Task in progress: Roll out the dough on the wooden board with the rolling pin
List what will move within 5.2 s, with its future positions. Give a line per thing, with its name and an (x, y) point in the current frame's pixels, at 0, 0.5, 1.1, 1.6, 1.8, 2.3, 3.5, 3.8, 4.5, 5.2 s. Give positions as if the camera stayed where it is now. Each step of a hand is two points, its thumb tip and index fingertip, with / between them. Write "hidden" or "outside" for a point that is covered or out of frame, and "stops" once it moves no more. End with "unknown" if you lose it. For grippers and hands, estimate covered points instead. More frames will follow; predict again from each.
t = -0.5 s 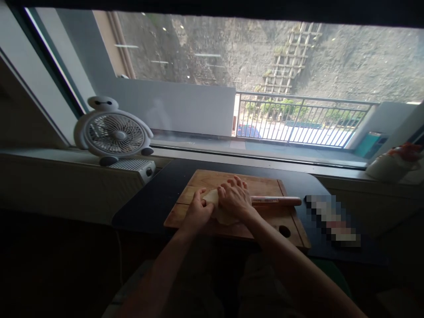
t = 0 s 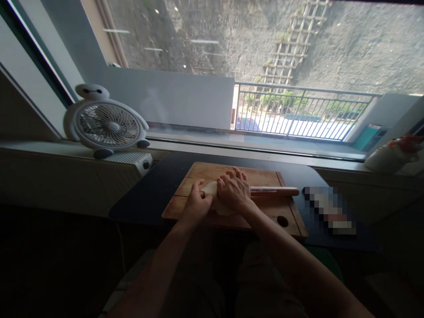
wooden rolling pin: (258, 191) (256, 187) (259, 192) (258, 185) (254, 185) (248, 196) (249, 196) (243, 188) (245, 193) (246, 197)
flat round of pale dough: (219, 199) (223, 199) (224, 207) (226, 203) (226, 206) stops
left hand: (212, 198)/(205, 184) (210, 182)/(203, 173) (211, 199)/(205, 185) (213, 199)/(206, 184) (207, 196)/(201, 180) (229, 182)/(228, 177) (227, 198)/(222, 184) (228, 178)/(224, 172) (228, 188)/(225, 179) (227, 201)/(225, 187)
right hand: (219, 177)/(221, 179) (229, 167)/(225, 168) (223, 177)/(221, 178) (223, 175)/(223, 178) (226, 164)/(225, 169) (255, 182)/(255, 191) (253, 200)/(249, 188) (246, 179)/(245, 180) (249, 192)/(247, 184) (252, 204)/(251, 190)

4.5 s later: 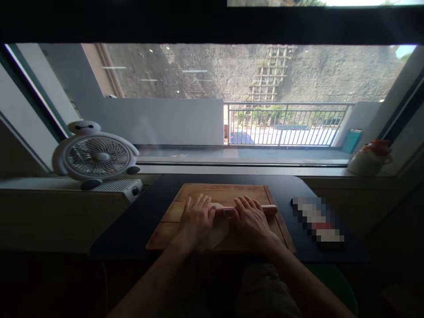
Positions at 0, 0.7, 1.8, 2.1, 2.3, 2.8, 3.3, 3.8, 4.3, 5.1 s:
wooden rolling pin: (232, 211) (232, 216) (231, 204) (234, 220) (230, 208) (232, 218) (231, 215) (188, 225) (190, 211) (193, 210)
left hand: (214, 208)/(212, 199) (213, 222)/(212, 207) (214, 192)/(213, 190) (208, 230)/(210, 212) (211, 204)/(210, 196) (208, 228)/(208, 209) (209, 219)/(212, 207) (166, 228)/(170, 226) (190, 199)/(191, 198) (191, 201)/(190, 196)
right hand: (235, 210)/(234, 201) (238, 223)/(237, 208) (233, 194)/(235, 193) (241, 229)/(238, 212) (235, 203)/(236, 196) (238, 228)/(238, 209) (240, 220)/(235, 206) (220, 210)/(217, 213) (208, 187)/(211, 189) (215, 191)/(217, 194)

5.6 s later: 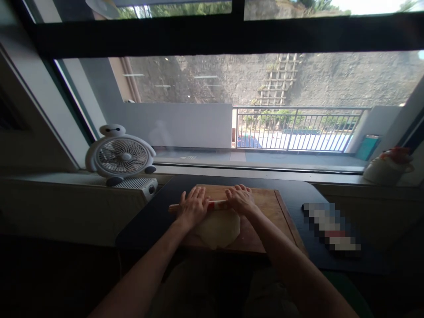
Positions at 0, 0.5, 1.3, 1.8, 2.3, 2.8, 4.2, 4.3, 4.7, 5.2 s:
wooden rolling pin: (209, 207) (210, 213) (213, 199) (246, 193) (245, 194) (217, 211) (217, 209) (215, 204) (216, 217) (216, 204)
left hand: (209, 198)/(206, 189) (209, 218)/(208, 204) (206, 203)/(206, 192) (217, 213)/(217, 207) (217, 198)/(215, 202) (212, 196)/(212, 197) (213, 203)/(211, 193) (215, 190)/(211, 184) (213, 216)/(213, 204) (215, 191)/(211, 185)
right hand: (228, 191)/(229, 193) (232, 209)/(232, 200) (229, 200)/(231, 197) (254, 200)/(249, 194) (253, 201)/(254, 200) (237, 200)/(238, 202) (233, 207)/(235, 200) (232, 192)/(234, 192) (235, 221)/(236, 206) (231, 192)/(234, 190)

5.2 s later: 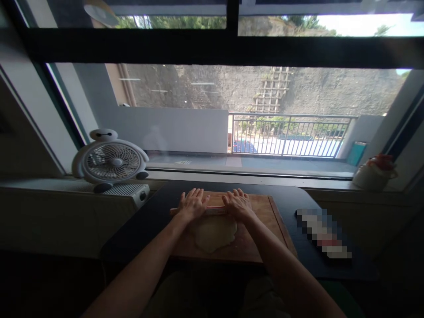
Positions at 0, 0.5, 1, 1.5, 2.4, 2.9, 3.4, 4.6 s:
wooden rolling pin: (209, 211) (211, 219) (210, 219) (209, 207) (210, 207) (210, 215) (210, 220) (246, 199)
flat round of pale dough: (215, 231) (215, 231) (215, 231) (215, 231) (215, 231) (215, 231) (215, 231) (217, 221)
left hand: (208, 198)/(205, 192) (207, 214)/(205, 202) (206, 219)/(205, 207) (209, 196)/(205, 189) (210, 198)/(208, 195) (205, 221)/(205, 207) (203, 230)/(206, 214) (211, 196)/(208, 195)
right hand: (225, 199)/(228, 197) (225, 215)/(228, 205) (225, 223)/(227, 209) (223, 195)/(226, 193) (223, 197)/(227, 196) (226, 221)/(228, 207) (227, 232)/(229, 213) (252, 207)/(252, 204)

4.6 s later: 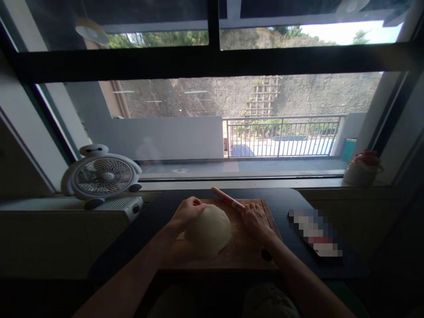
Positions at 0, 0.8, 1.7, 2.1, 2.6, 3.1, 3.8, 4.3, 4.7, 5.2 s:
wooden rolling pin: (237, 205) (209, 222) (204, 229) (204, 226) (203, 233) (203, 218) (205, 219) (204, 229) (205, 218) (203, 228)
flat round of pale dough: (208, 230) (202, 240) stops
right hand: (243, 213)/(243, 210) (220, 213)/(222, 210) (214, 218)/(218, 216) (213, 217)/(217, 213) (212, 231)/(215, 222) (213, 201)/(215, 202) (211, 209)/(214, 207) (209, 229)/(213, 218) (211, 209)/(213, 206) (208, 233)/(213, 218)

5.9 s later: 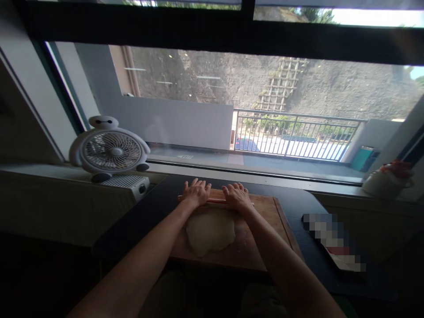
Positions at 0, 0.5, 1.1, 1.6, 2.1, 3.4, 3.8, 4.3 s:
wooden rolling pin: (216, 201) (215, 209) (244, 201) (245, 202) (246, 199) (235, 212) (231, 212) (252, 215)
left hand: (211, 185)/(208, 184) (205, 203)/(202, 192) (225, 210)/(227, 208) (224, 213)/(228, 209) (227, 211)/(228, 207) (225, 201)/(223, 205) (213, 206)/(214, 198) (214, 219)/(205, 212)
right hand: (225, 188)/(228, 189) (222, 208)/(225, 200) (244, 202)/(246, 202) (244, 203)/(247, 202) (243, 203)/(247, 202) (234, 207)/(238, 204) (229, 210)/(233, 203) (253, 218)/(255, 211)

